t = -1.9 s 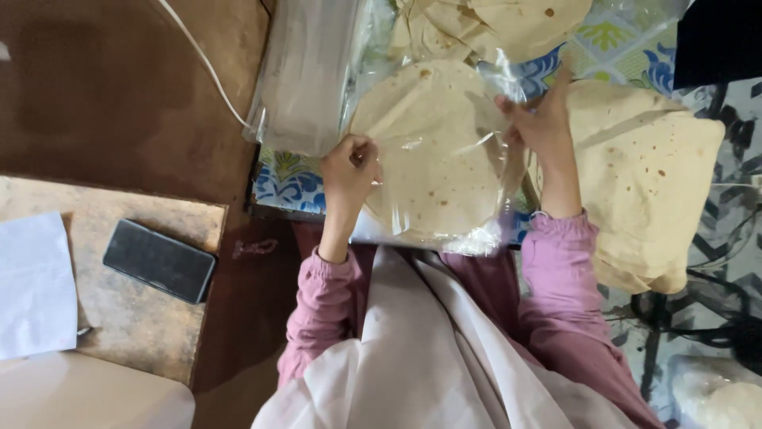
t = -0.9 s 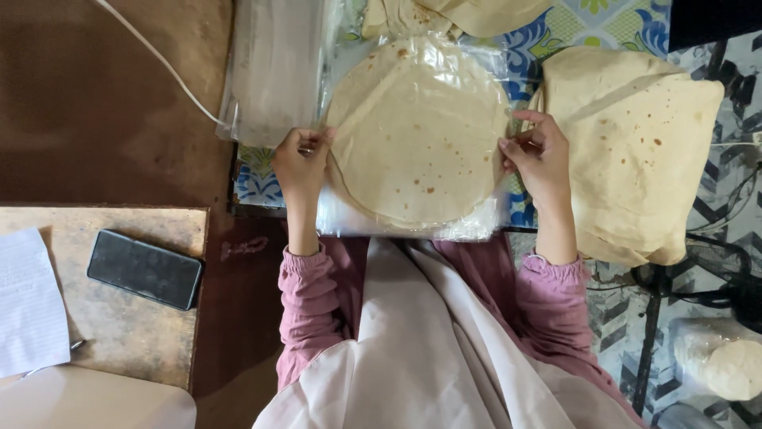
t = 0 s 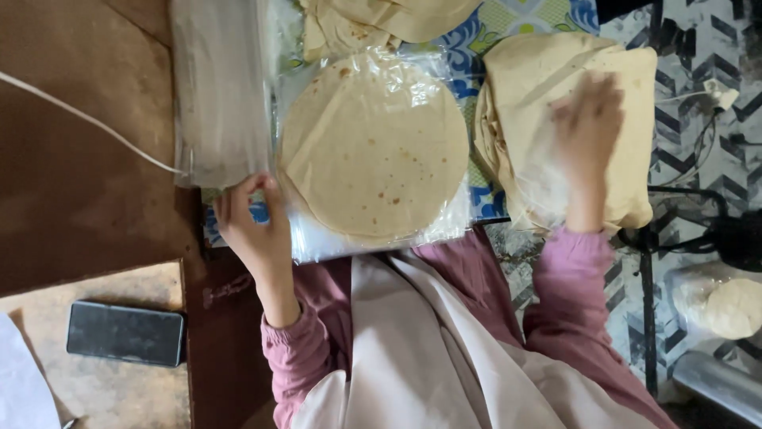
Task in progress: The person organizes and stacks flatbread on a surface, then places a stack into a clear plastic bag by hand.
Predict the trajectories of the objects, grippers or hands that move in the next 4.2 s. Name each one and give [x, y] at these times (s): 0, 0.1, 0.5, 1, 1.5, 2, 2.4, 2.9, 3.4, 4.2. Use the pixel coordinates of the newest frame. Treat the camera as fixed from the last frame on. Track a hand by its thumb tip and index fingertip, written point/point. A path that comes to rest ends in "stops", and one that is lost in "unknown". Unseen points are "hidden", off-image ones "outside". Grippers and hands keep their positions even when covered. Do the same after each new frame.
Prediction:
round flatbread with small brown speckles: [562, 129] [562, 129] [569, 132] [573, 130] [572, 131] [584, 119] [552, 100] [533, 81] [633, 49] [458, 268]
left hand: [269, 183]/[263, 179] [295, 197]/[291, 190] [338, 210]/[332, 200] [316, 227]/[309, 219] [322, 228]/[315, 219] [321, 227]/[314, 218] [334, 226]/[328, 216] [330, 230]/[320, 216] [323, 236]/[313, 222] [335, 272]/[334, 262]
right hand: [563, 104]/[589, 76] [607, 87]/[627, 82] [614, 93]/[620, 96] [621, 88]/[630, 97] [612, 108]/[622, 121] [647, 77]/[630, 76] [595, 36]/[589, 31] [479, 117]/[502, 106] [721, 55]/[710, 38] [538, 213]/[541, 214]

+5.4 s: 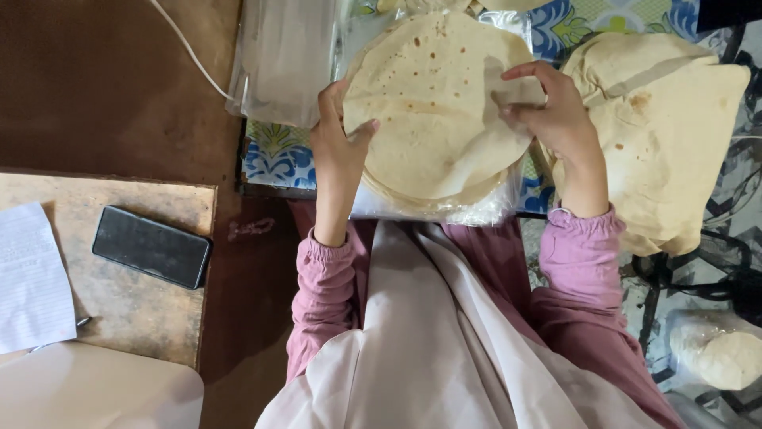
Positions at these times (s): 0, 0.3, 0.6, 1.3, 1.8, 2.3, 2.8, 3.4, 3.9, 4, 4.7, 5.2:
round flatbread with small brown speckles: [436, 105] [436, 107] [440, 108] outside outside stops
round flatbread with a large brown spot: [655, 143] [655, 143] [655, 143] [655, 143] [655, 143] [655, 143] [677, 147] [672, 149] [727, 138] [712, 140] [697, 135] [718, 107]
left hand: [377, 122]/[344, 82] [376, 108]/[340, 76] [367, 96]/[351, 55] [368, 95]/[345, 65] [297, 87]/[256, 55] [428, 142]/[437, 117] [438, 146]/[444, 117] stops
right hand: [508, 113]/[507, 80] [500, 131]/[503, 93] [489, 139]/[496, 101] [549, 29]/outside [609, 103]/[641, 76] [729, 112]/[712, 125] [713, 145]/[716, 143] [705, 174]/[710, 172] [733, 163]/[743, 163] [738, 176]/[739, 172] [708, 163]/[701, 174] [742, 95]/[750, 84]

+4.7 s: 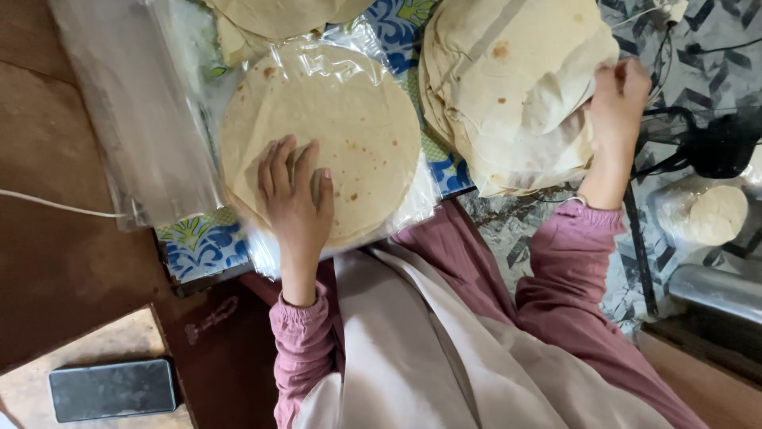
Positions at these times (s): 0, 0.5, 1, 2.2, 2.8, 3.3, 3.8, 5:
round flatbread with a large brown spot: [538, 74] [521, 56] [539, 75] [521, 65] [470, 40] outside [531, 301] [377, 277]
left hand: [323, 174]/[313, 147] [323, 177]/[312, 148] [323, 173]/[312, 146] [569, 92]/[527, 84] outside outside [564, 271]/[507, 260] [232, 261]/[207, 225]
right hand: [598, 68]/[597, 80] outside [600, 80]/[593, 87] [548, 81]/[558, 60] [589, 83]/[573, 76] [589, 75]/[668, 29] [518, 244]/[457, 214] [467, 129]/[471, 96]

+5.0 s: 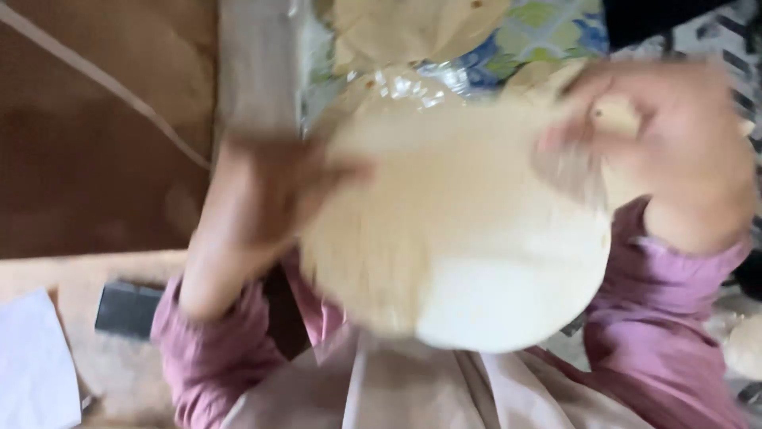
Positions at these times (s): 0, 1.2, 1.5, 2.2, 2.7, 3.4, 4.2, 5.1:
round flatbread with a large brown spot: [458, 220] [397, 142] stops
clear plastic sheet: hidden hidden hidden hidden [279, 82] [278, 86] [325, 146] [403, 130]
pile of clear plastic sheets: [260, 69] [260, 69] [260, 69] [260, 69] [276, 82] [276, 87] [264, 82] [271, 98]
left hand: [357, 176]/[351, 144] [365, 189]/[360, 192] [414, 143]/[404, 107] [350, 130]/[336, 107] [276, 137]/[263, 113] [259, 139]/[256, 130] [335, 133]/[319, 124] [260, 113]/[259, 89]
right hand: [553, 133]/[564, 108] [457, 202]/[462, 200] [433, 123]/[426, 97] [415, 132]/[411, 96] [413, 137]/[410, 101] [415, 137]/[412, 100] [318, 119]/[322, 110] [469, 116]/[470, 104]

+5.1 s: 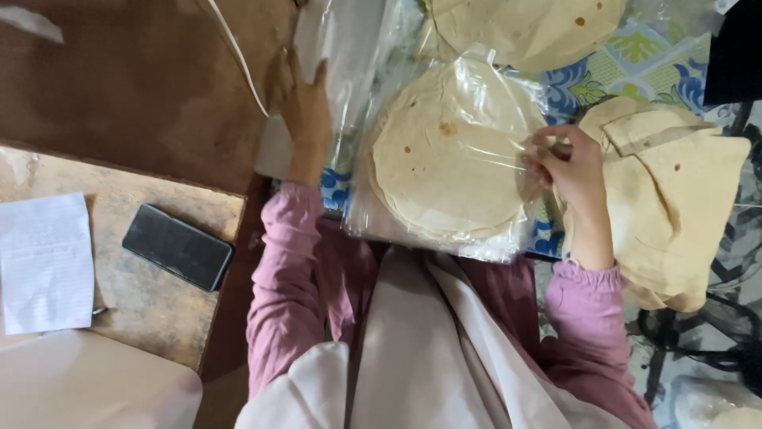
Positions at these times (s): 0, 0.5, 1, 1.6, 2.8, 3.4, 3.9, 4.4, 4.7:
clear plastic sheet: [458, 143] [457, 148] [457, 154] [458, 155] [452, 156] [457, 154] [456, 163] [451, 158] [455, 154]
pile of clear plastic sheets: [333, 72] [324, 92] stops
left hand: [316, 83]/[323, 59] [411, 131]/[411, 98] [391, 122]/[378, 114] [374, 176]/[361, 187] [360, 182]/[355, 172] [442, 156]/[403, 111] [329, 143]/[351, 113] [356, 174]/[357, 142] [375, 230]/[367, 200]
right hand: [531, 150]/[536, 137] [529, 160]/[540, 135] [524, 168]/[537, 135] [534, 158]/[559, 136] [545, 160]/[541, 146] [467, 170]/[497, 122] [529, 160]/[559, 130] [519, 192]/[549, 159] [495, 237]/[532, 204]

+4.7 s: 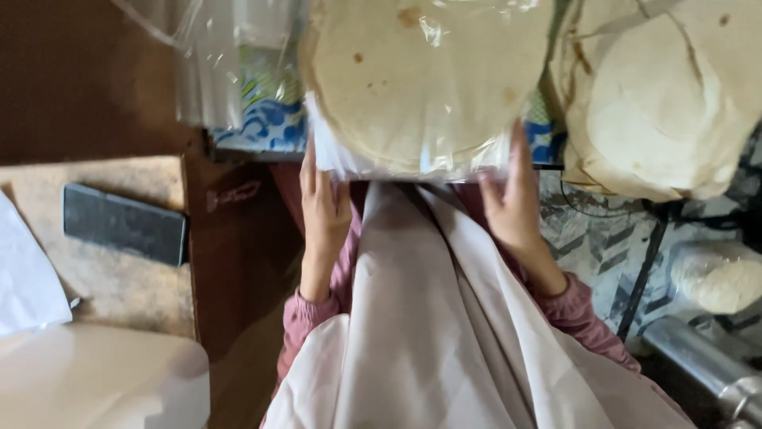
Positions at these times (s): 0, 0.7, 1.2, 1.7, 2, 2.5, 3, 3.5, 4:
clear plastic sheet: [424, 72] [441, 62] [422, 83] [424, 75] [430, 74] [431, 77] [426, 74] stops
left hand: [344, 180]/[327, 147] [430, 111]/[436, 98] [342, 101]/[311, 65] [315, 142]/[287, 121] [347, 178]/[332, 161] [343, 165]/[339, 157] [344, 156]/[321, 113] [430, 109]/[399, 45] [387, 94]/[361, 62]
right hand: [482, 168]/[523, 125] [585, 139]/[577, 138] [476, 138]/[476, 72] [456, 124]/[473, 61] [467, 112]/[470, 31] [498, 100]/[505, 25] [491, 105]/[489, 34] [445, 122]/[451, 55] [430, 116]/[441, 42]

